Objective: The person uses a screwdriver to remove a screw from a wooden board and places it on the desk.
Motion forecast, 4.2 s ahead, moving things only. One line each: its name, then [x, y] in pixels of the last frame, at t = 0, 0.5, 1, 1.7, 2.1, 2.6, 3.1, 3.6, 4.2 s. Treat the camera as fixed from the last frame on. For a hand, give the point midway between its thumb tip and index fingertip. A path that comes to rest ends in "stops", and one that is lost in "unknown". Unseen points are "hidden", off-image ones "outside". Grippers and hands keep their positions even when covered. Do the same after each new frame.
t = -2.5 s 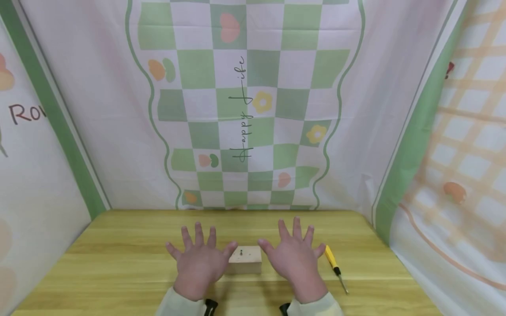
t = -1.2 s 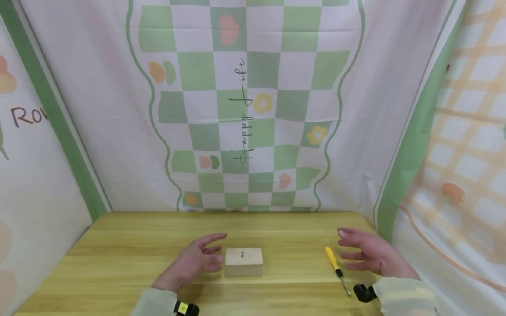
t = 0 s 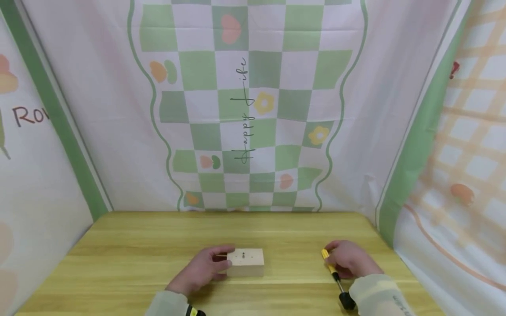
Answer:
yellow-handled screwdriver: [333, 271] [328, 269] [318, 244] [278, 221] [261, 226] [249, 232] [247, 233] stops
right hand: [336, 258] [334, 256] [333, 229] [300, 205] [282, 208] [266, 216] [261, 218] [251, 221] [251, 222]

